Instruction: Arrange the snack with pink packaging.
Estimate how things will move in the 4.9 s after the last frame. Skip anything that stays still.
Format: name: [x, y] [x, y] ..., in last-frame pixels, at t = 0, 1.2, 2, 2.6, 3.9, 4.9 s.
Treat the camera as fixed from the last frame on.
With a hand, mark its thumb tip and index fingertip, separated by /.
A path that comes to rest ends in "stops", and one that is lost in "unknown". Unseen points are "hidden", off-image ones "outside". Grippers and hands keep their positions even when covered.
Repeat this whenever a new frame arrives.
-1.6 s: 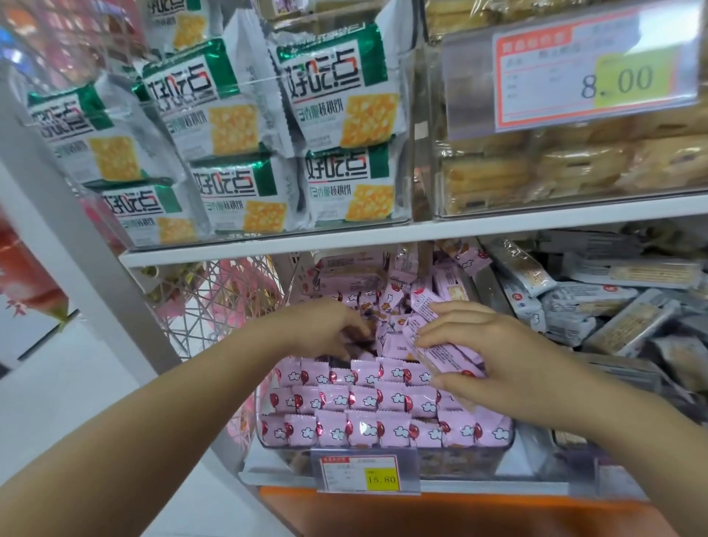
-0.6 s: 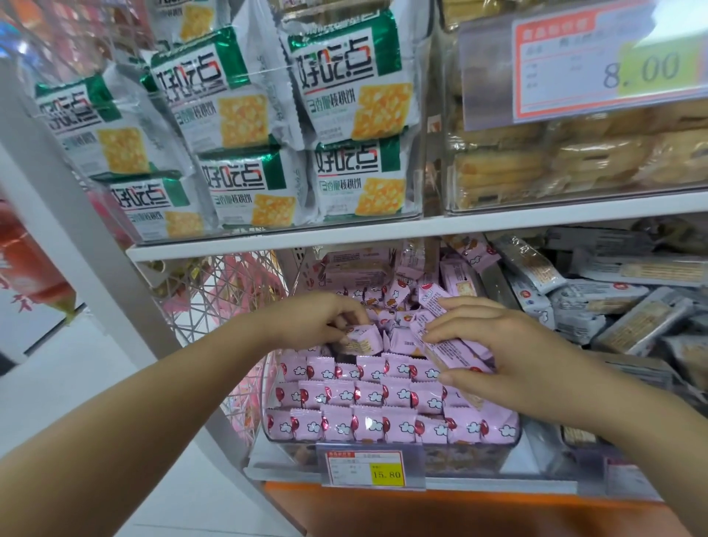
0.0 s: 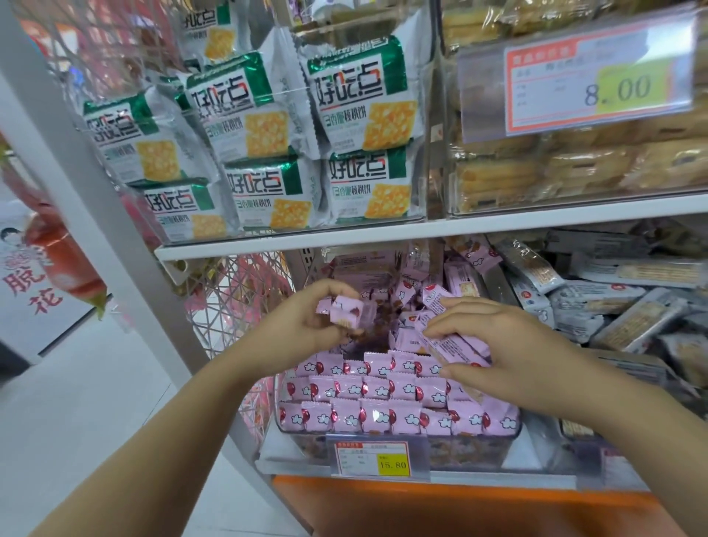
pink snack packet: [348, 313] [343, 344] [321, 328] [312, 341] [331, 341] [330, 345]
pink snack packet: [441, 303] [457, 317] [385, 311] [315, 326] [335, 329] [337, 328]
pink snack packet: [451, 351] [451, 351] [451, 351] [431, 336] [465, 307] [478, 300]
left hand: [348, 335]/[360, 304] [337, 339]/[323, 308] [305, 315]/[292, 293] [296, 317]/[278, 288] [337, 359]/[363, 313] [361, 307]/[366, 291]
right hand: [431, 366]/[408, 326] [469, 334]/[495, 332] [423, 333]/[433, 311] [382, 366]/[392, 302] [462, 319]/[454, 296] [483, 311]/[475, 280]

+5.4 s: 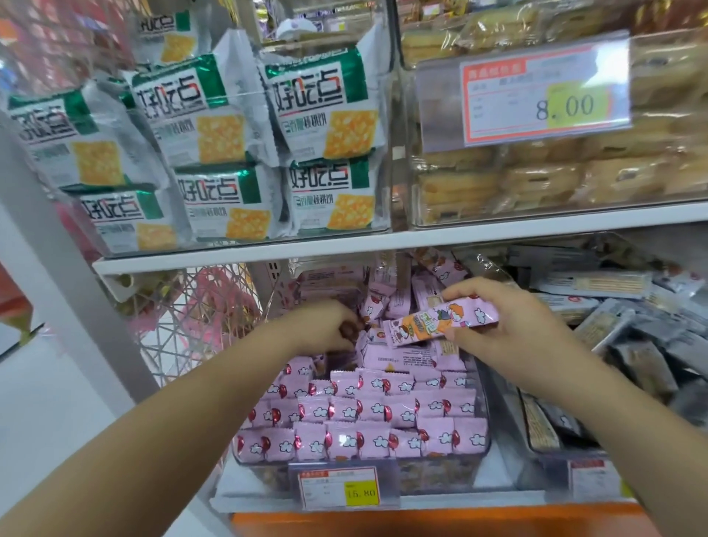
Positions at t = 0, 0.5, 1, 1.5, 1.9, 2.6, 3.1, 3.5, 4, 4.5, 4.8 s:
pink snack packet: [440, 321] [437, 324] [438, 325] [438, 325] [448, 306] [455, 295] [377, 344] [348, 346] [345, 310] [338, 323] [338, 305]
pink snack packet: [361, 341] [342, 328] [310, 333] [311, 351] hidden hidden hidden hidden hidden hidden hidden
pink snack packet: hidden hidden hidden hidden hidden [357, 319] [351, 314] [328, 325] [328, 294] [323, 320] [320, 292]
left hand: [352, 343]/[361, 326] [338, 342]/[353, 306] [317, 330]/[301, 320] [319, 350]/[325, 348] [361, 334]/[367, 313] [344, 281]/[322, 301] [307, 335]/[324, 331] [331, 345]/[322, 321] [266, 310]/[257, 289] [271, 327]/[267, 306] [289, 326]/[276, 291]
right hand: [443, 327]/[436, 299] [440, 329]/[434, 300] [439, 331]/[433, 301] [437, 334]/[431, 303] [453, 312]/[445, 283] [459, 299]/[462, 261] [386, 342]/[388, 305] [351, 354]/[363, 298] [335, 305]/[354, 255] [324, 327]/[317, 282] [323, 312]/[346, 265]

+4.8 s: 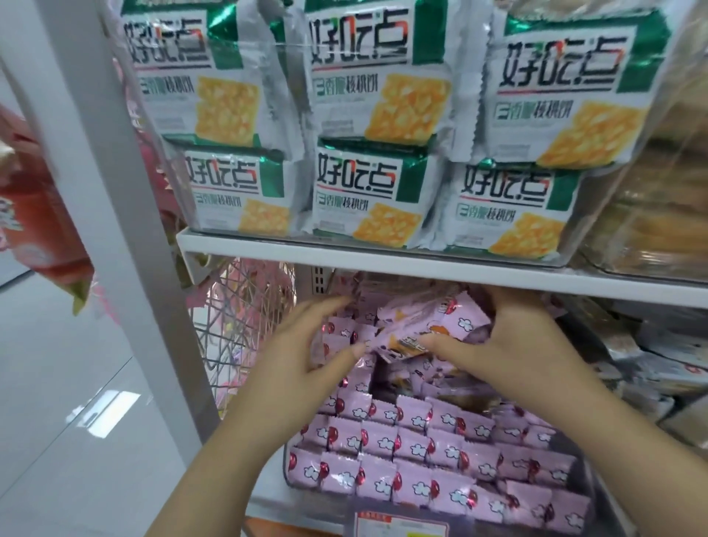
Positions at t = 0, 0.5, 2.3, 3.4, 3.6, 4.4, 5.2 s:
pink snack packet: [434, 330] [371, 351] [356, 336] [362, 346] [366, 347] [369, 340] [368, 341]
pink snack packet: [415, 310] [352, 329] [335, 316] [340, 323] [345, 323] [336, 326] [334, 330]
left hand: [370, 342]/[361, 297] [357, 379]/[344, 326] [357, 371]/[345, 321] [345, 375]/[347, 320] [352, 373]/[350, 315] [329, 350]/[338, 324] [327, 339]/[326, 322]
right hand: [415, 335]/[453, 285] [399, 347]/[413, 302] [385, 436]/[374, 378] [389, 435]/[383, 402] [396, 441]/[395, 398] [394, 405]/[379, 332] [382, 329]/[385, 339]

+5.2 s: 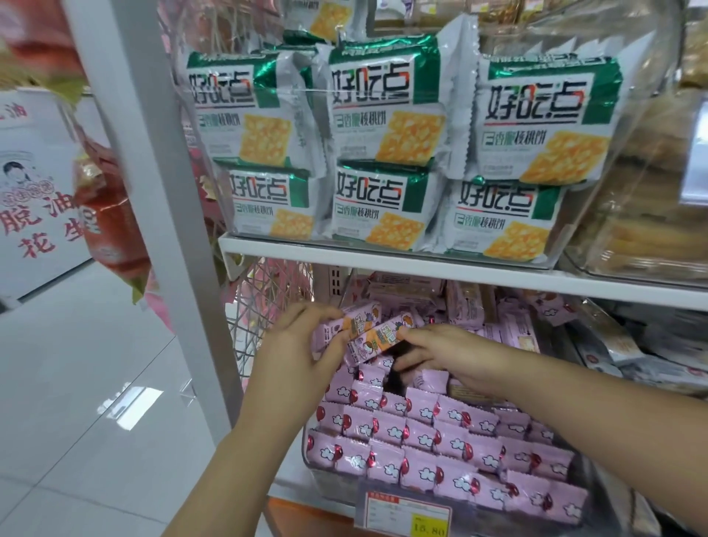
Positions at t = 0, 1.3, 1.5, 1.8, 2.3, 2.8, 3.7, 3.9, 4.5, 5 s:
pink snack packet: [381, 338] [409, 318] [429, 314] [418, 323] [401, 330] [396, 359] hidden hidden hidden hidden
pink snack packet: [348, 326] [340, 319] [340, 320] [344, 321] [335, 322] [339, 326] [369, 338] [381, 335] [386, 347] [376, 319]
pink snack packet: hidden hidden hidden hidden hidden hidden [417, 356] [421, 355] [460, 328] [468, 318]
left hand: [343, 333]/[342, 319] [334, 328]/[335, 313] [333, 330]/[333, 312] [335, 332]/[337, 314] [329, 330]/[330, 313] [332, 335]/[334, 318] [376, 336]/[358, 298] [386, 327]/[380, 293] [388, 333]/[392, 299] [358, 323]/[336, 343]
right hand: [394, 327]/[397, 337] [405, 315]/[417, 343] [420, 319]/[460, 341] [399, 329]/[414, 291] [378, 343]/[393, 327] [388, 353]/[395, 350] [421, 328]/[425, 330] [424, 327]/[429, 328] [495, 293]/[488, 304] [497, 319]/[501, 317]

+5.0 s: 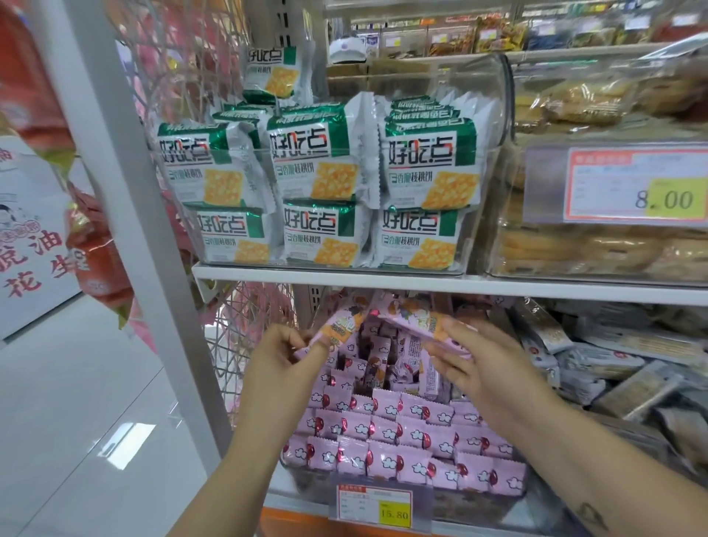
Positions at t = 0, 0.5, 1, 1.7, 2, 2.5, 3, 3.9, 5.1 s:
pink snack packet: [337, 328] [350, 351] [353, 324] [371, 351] [360, 380] hidden hidden hidden hidden
pink snack packet: [418, 321] [385, 354] [383, 333] [398, 342] [409, 337] [437, 327] [452, 331] [450, 327] [381, 351]
left hand: [322, 333]/[303, 351] [377, 367]/[363, 324] [392, 339]/[388, 324] [374, 363]/[381, 334] [367, 372]/[382, 372] [384, 356]/[394, 328] [369, 361]/[379, 353] [391, 415]/[392, 360] [367, 401]/[374, 358]
right hand: [441, 320]/[446, 318] [392, 347]/[384, 331] [389, 340]/[380, 313] [390, 350]/[402, 330] [404, 333]/[412, 291] [434, 327]/[443, 301] [450, 335]/[474, 335] [449, 334]/[462, 321] [383, 355]/[365, 344]

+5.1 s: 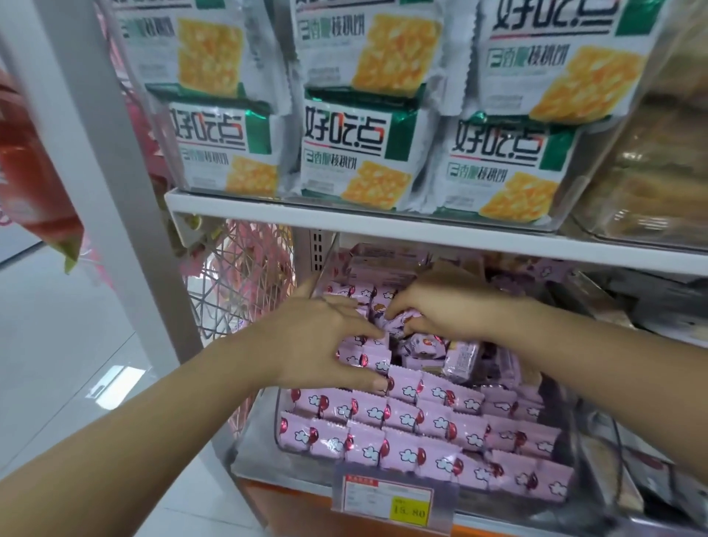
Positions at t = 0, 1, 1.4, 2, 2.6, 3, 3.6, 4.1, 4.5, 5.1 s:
pink snack packet: [396, 321] [390, 314] [377, 308] [380, 308] [381, 312] [384, 315] hidden hidden hidden hidden
pink snack packet: hidden hidden hidden [423, 352] [423, 352] [423, 352] [443, 326] [426, 308] [331, 313] [324, 334]
pink snack packet: [460, 361] [460, 361] [460, 361] [460, 361] [460, 361] [460, 361] [471, 356] [474, 351] [477, 336] [427, 339]
left hand: [386, 383]/[389, 329] [386, 379]/[387, 331] [385, 378]/[386, 330] [385, 377]/[388, 331] [390, 381]/[388, 321] [384, 382]/[389, 318] [445, 347]/[433, 308] [409, 299]/[389, 288] [325, 323]/[313, 307] [334, 365]/[323, 324]
right hand: [399, 326]/[378, 312] [393, 308]/[373, 303] [395, 309]/[385, 295] [376, 313]/[373, 286] [378, 312]/[382, 299] [378, 319]/[379, 302] [476, 348]/[462, 330] [503, 346]/[469, 297] [501, 337]/[491, 305] [427, 340]/[445, 319]

